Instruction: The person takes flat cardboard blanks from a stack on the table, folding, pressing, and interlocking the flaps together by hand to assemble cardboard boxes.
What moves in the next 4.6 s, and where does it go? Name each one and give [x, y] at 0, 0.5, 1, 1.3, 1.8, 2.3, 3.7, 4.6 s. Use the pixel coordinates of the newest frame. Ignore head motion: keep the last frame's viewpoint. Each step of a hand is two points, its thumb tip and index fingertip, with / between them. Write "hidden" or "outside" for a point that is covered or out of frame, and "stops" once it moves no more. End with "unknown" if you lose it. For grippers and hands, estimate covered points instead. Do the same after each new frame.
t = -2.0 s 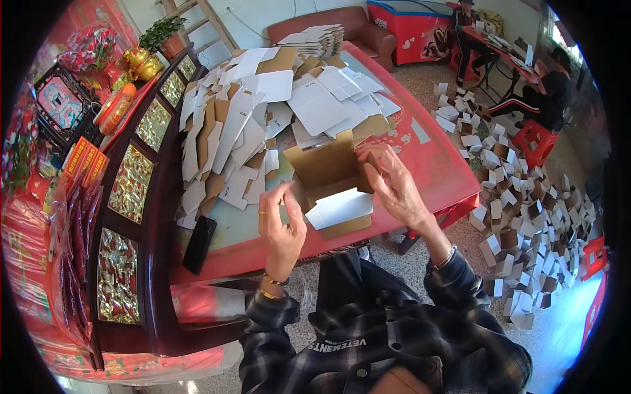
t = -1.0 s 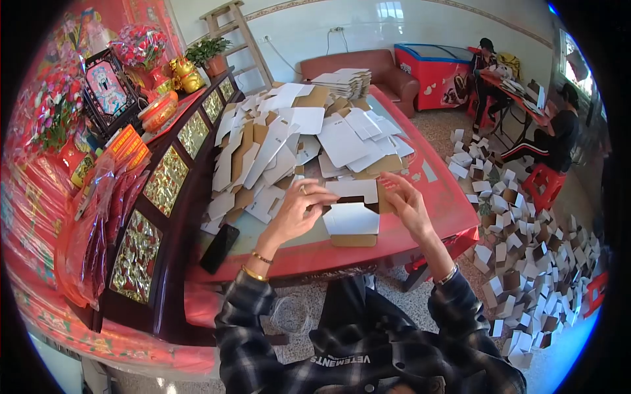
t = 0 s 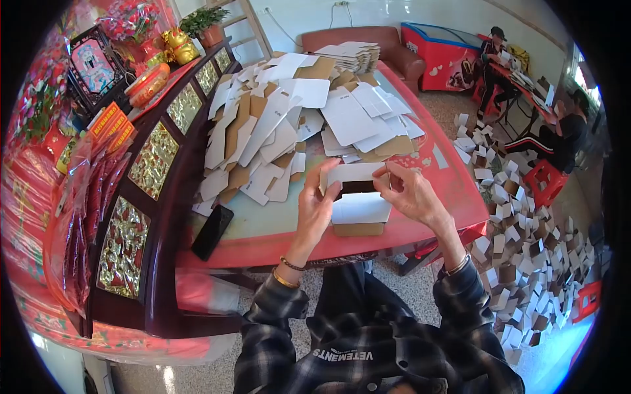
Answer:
white cardboard box with brown interior: [357, 195] [360, 195] [362, 192] [360, 190] [359, 191] [359, 190] [293, 199] [277, 197]
left hand: [339, 184]/[336, 162] [346, 200]/[332, 159] [336, 189]/[344, 170] [345, 196]/[340, 156] [347, 193]/[335, 159] [342, 188]/[324, 151] [239, 223]/[231, 213] [285, 230]/[281, 221]
right hand: [380, 185]/[381, 177] [386, 191]/[386, 168] [402, 182]/[390, 172] [383, 183]/[381, 181] [377, 194]/[379, 164] [375, 197]/[379, 163] [320, 232]/[302, 183] [317, 168]/[295, 156]

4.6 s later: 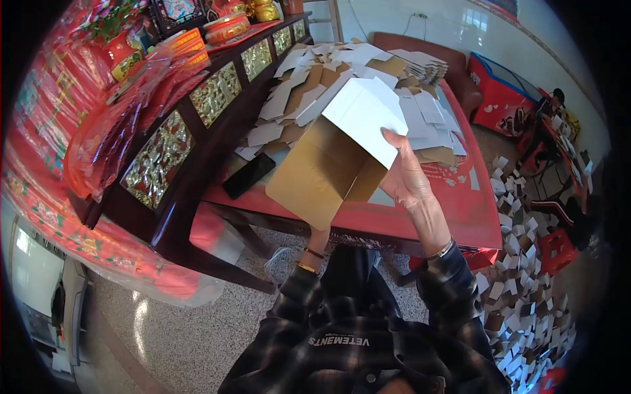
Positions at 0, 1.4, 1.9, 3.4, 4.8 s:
white cardboard box with brown interior: [342, 148] [415, 188] [413, 191] [548, 242] [519, 221]
left hand: [321, 193]/[320, 185] [399, 182]/[414, 170] [395, 212]/[415, 172] [524, 280]/[546, 248] [510, 219]/[503, 210]
right hand: [389, 131]/[365, 122] [415, 228]/[432, 178] [411, 227]/[430, 179] [537, 260]/[540, 260] [488, 243]/[539, 247]

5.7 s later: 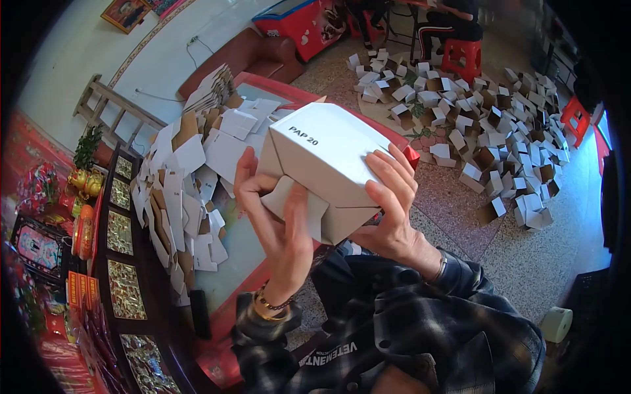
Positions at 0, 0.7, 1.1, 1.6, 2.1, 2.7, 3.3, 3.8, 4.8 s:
white cardboard box with brown interior: [327, 172] [349, 157] [397, 117] [353, 128] [288, 145] [269, 169] [301, 143] [275, 171] [267, 200]
left hand: [298, 187]/[275, 172] [320, 161]/[297, 131] [360, 96]/[360, 84] [323, 132]/[299, 107] [263, 159]/[252, 139] [256, 180]/[223, 162] [224, 207]/[192, 195] [299, 196]/[254, 192] [288, 252]/[223, 201]
right hand: [331, 216]/[361, 182] [347, 197]/[381, 171] [381, 161]/[428, 128] [351, 173]/[404, 128] [305, 188]/[333, 125] [284, 207]/[322, 151] [331, 145]/[329, 133] [316, 187]/[295, 188] [315, 234]/[290, 157]

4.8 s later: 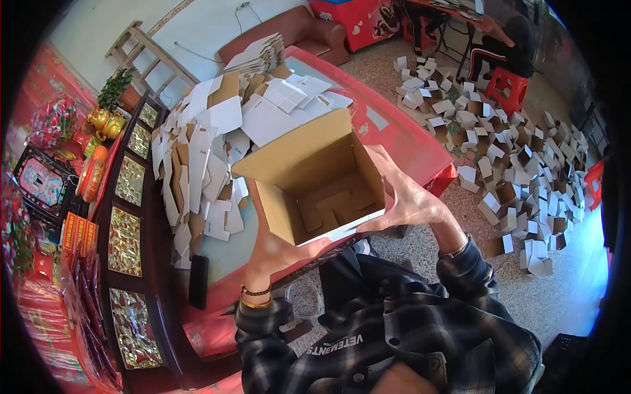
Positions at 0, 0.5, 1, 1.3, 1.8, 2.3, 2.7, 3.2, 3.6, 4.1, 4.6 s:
white cardboard box with brown interior: [317, 182] [311, 204] [312, 189] [307, 187] [318, 190] [317, 190] [313, 188] [309, 184] [306, 187] [323, 163] [332, 172]
left hand: [325, 242]/[266, 172] [314, 241]/[282, 181] [315, 227]/[279, 178] [297, 200]/[244, 182] [287, 202]/[288, 208] [283, 203]/[286, 203] [270, 190]/[217, 167] [278, 147]/[285, 152] [277, 147]/[283, 145] [234, 203]/[247, 196] [244, 242]/[258, 241]
right hand: [360, 230]/[353, 144] [348, 227]/[337, 156] [348, 215]/[346, 156] [333, 182]/[346, 141] [349, 173]/[351, 154] [350, 171]/[348, 157] [344, 172]/[348, 149] [342, 173]/[345, 148] [342, 172]/[345, 150] [349, 164]/[355, 141] [376, 137]/[367, 125]

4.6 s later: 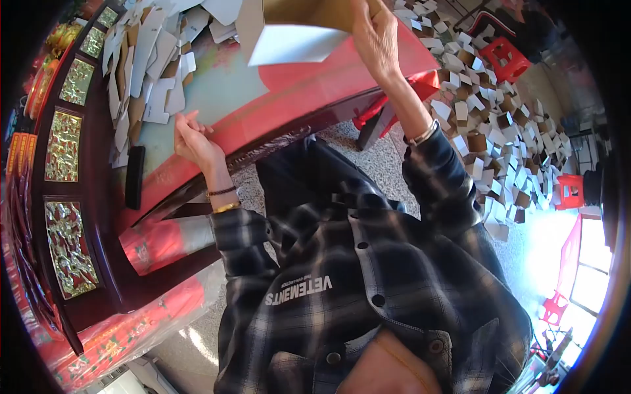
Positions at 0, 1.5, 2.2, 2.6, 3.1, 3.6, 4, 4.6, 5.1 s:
white cardboard box with brown interior: [296, 28] [294, 43] [265, 56] [271, 83] [266, 56] stops
left hand: [179, 116]/[196, 114] [285, 99]/[251, 46] [255, 105]/[251, 71] [252, 96]/[252, 70] [265, 116]/[262, 77] [201, 66]/[208, 54] [222, 78]/[227, 70] [222, 71]/[231, 61] [268, 110]/[255, 70]
right hand: outside [315, 79]/[320, 27] [292, 91]/[294, 37] [305, 107]/[295, 45] [290, 93]/[297, 33] [321, 32]/[317, 23] [305, 42]/[297, 35] [315, 50]/[312, 39] [286, 103]/[313, 32]

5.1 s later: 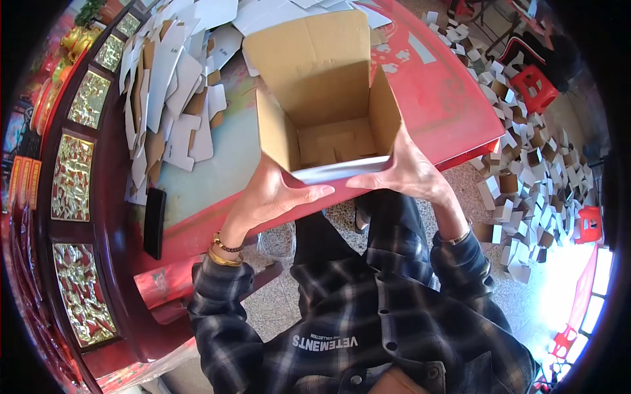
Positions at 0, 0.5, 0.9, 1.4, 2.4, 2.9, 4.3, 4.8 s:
white cardboard box with brown interior: [325, 113] [324, 121] [328, 115] [328, 120] [325, 123] [317, 113] [310, 136] [322, 139]
left hand: [325, 189]/[308, 130] [313, 161]/[315, 138] [287, 116]/[296, 105] [274, 93]/[300, 90] [301, 130]/[305, 90] [312, 165]/[342, 135] [263, 166]/[214, 131] [329, 214]/[308, 144]
right hand: [350, 187]/[385, 86] [367, 140]/[346, 88] [352, 76]/[325, 87] [378, 58]/[329, 69] [361, 85]/[322, 100] [341, 173]/[363, 80] [388, 113]/[356, 100] [375, 144]/[386, 98]

